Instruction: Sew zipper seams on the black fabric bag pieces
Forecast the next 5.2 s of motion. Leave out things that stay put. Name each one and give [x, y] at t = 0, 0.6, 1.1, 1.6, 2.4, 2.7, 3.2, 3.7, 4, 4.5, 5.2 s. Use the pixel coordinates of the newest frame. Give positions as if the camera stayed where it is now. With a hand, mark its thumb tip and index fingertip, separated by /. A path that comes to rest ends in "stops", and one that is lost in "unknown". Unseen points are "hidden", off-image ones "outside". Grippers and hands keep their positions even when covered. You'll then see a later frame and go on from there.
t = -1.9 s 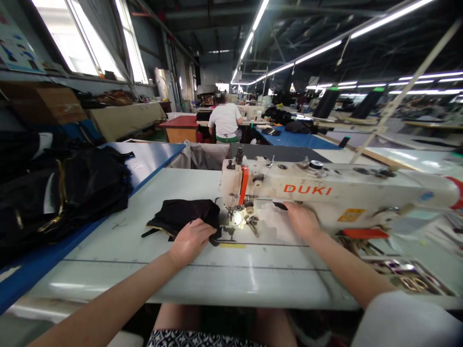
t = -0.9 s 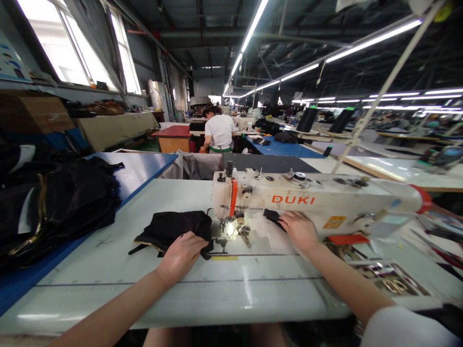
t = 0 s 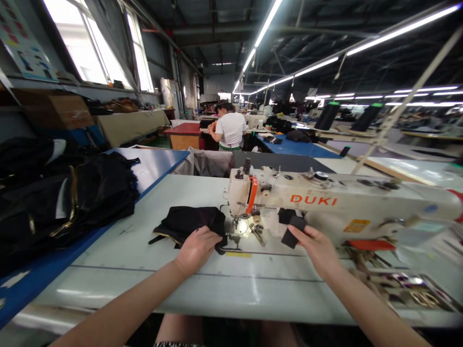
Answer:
black zippered bag piece: [190, 224] [186, 223] [189, 221] [198, 223] [200, 222] [200, 223] [200, 222] [200, 222] [201, 221] [202, 216] [203, 215]
small black fabric patch: [294, 231] [221, 243] [229, 240] [234, 244] [235, 242] [236, 242] [235, 242] [235, 242] [236, 241] [237, 232] [237, 231]
left hand: [218, 242]/[222, 240] [214, 239]/[219, 235] [219, 236]/[224, 230] [229, 242]/[231, 239] [229, 242]/[232, 241] [228, 243]/[231, 242] [227, 243]/[232, 240] [228, 243]/[232, 241] [230, 240]/[232, 238] [231, 232]/[232, 231] [231, 231]/[233, 230]
right hand: [290, 227]/[287, 227] [231, 251]/[225, 244] [241, 252]/[235, 246] [242, 249]/[238, 252] [244, 245]/[238, 245] [242, 246]/[238, 248] [245, 245]/[238, 248] [244, 245]/[236, 246] [244, 243]/[238, 244] [244, 234]/[239, 234] [244, 234]/[240, 236]

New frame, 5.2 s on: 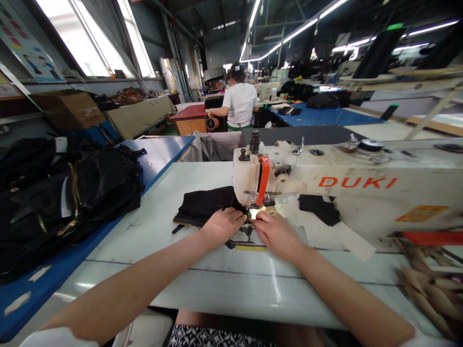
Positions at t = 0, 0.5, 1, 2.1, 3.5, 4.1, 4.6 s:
black zippered bag piece: [208, 205] [207, 204] [207, 203] [177, 275] [161, 287] [193, 289] [199, 290]
left hand: [242, 223]/[244, 220] [240, 220]/[244, 215] [241, 217]/[244, 213] [123, 229]/[137, 217] [196, 234]/[196, 235] [225, 241]/[226, 243] [227, 244]/[224, 248]
right hand: [256, 226]/[252, 227] [258, 225]/[251, 224] [259, 225]/[252, 224] [206, 243]/[209, 233] unknown

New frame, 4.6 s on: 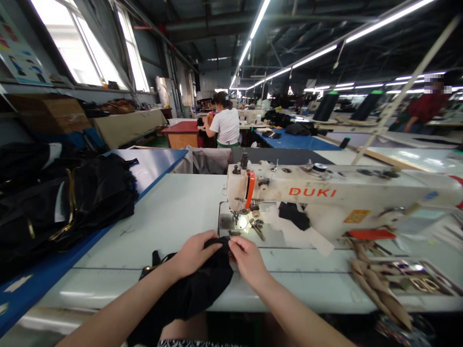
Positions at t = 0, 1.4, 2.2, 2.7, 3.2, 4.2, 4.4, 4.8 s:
black zippered bag piece: [195, 284] [199, 257] [198, 257] [197, 257] [198, 257] [171, 256] stops
small black fabric patch: hidden hidden hidden [296, 212] [290, 212] [223, 241] stops
left hand: [220, 244]/[217, 248] [232, 232]/[229, 236] [231, 233]/[229, 236] [231, 232]/[229, 237] [229, 233]/[228, 237] [205, 228]/[203, 233] stops
right hand: [228, 241]/[227, 250] [292, 220]/[287, 215] [291, 208]/[290, 212] [296, 204]/[296, 207] [292, 224]/[285, 219] [235, 241]/[226, 236] stops

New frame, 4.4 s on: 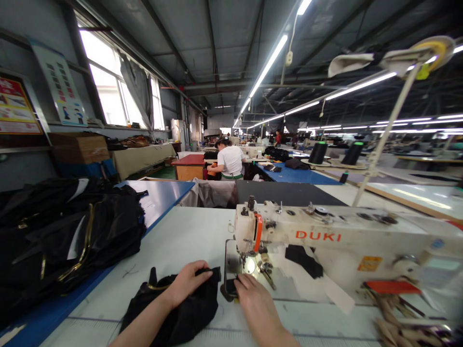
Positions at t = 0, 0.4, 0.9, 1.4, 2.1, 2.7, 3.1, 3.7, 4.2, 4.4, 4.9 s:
black zippered bag piece: [176, 307] [175, 309] [187, 309] [204, 310] [210, 312] [211, 312] [211, 313] [209, 314] [210, 317] [212, 306] [213, 291]
small black fabric patch: [230, 288] [231, 286] [240, 285] [243, 286] [246, 284] [246, 284] [245, 284] [244, 283] [245, 282] [245, 278] hidden
left hand: [213, 272]/[210, 279] [212, 272]/[210, 278] [220, 274]/[218, 278] [236, 277]/[235, 279] [239, 277]/[236, 282] [239, 277]/[236, 281] [239, 276]/[236, 281] [239, 277]/[233, 273] [239, 278]/[233, 280] [239, 274]/[235, 275] [239, 265]/[235, 267]
right hand: [241, 290]/[233, 282] [240, 290]/[234, 279] [259, 294]/[252, 290] [252, 297]/[247, 296] [256, 297]/[251, 297] [257, 293]/[251, 294] [257, 294]/[250, 294] [254, 291]/[247, 291] [253, 291]/[248, 292] [252, 285]/[249, 288] [251, 277]/[248, 279]

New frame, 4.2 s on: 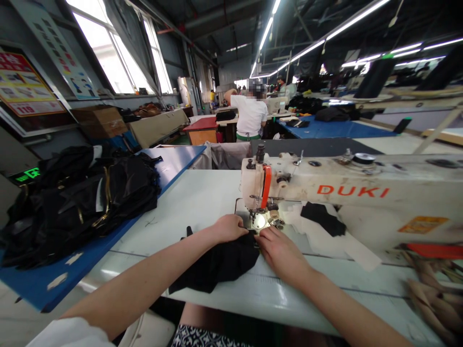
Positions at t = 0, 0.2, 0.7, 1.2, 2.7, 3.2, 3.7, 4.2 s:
black zippered bag piece: [218, 260] [220, 252] [221, 241] [222, 236] stops
left hand: [247, 231]/[241, 233] [247, 228]/[243, 229] [248, 221]/[244, 222] [249, 218]/[249, 213] [244, 230]/[252, 228] [245, 229]/[253, 227] [245, 226]/[254, 222] [245, 225]/[253, 222]
right hand: [260, 243]/[255, 243] [260, 238]/[257, 241] [259, 231]/[256, 233] [260, 228]/[257, 230] [260, 231]/[255, 231] [261, 232]/[257, 232] stops

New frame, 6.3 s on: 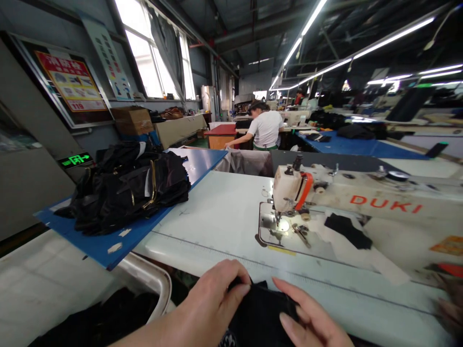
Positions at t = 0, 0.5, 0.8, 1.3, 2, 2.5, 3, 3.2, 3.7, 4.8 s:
black zippered bag piece: [259, 316] [269, 317] [274, 318] [269, 309] [268, 312] [268, 317] [240, 302] [203, 250] [240, 237] [246, 223]
left hand: [243, 284]/[248, 290] [267, 294]/[270, 291] [269, 294]/[277, 296] [266, 283]/[267, 282] [251, 276]/[248, 283] [262, 300]/[252, 298] [240, 257]/[239, 266] [244, 223]/[247, 226] [271, 229]/[272, 228] [276, 218]/[280, 212]

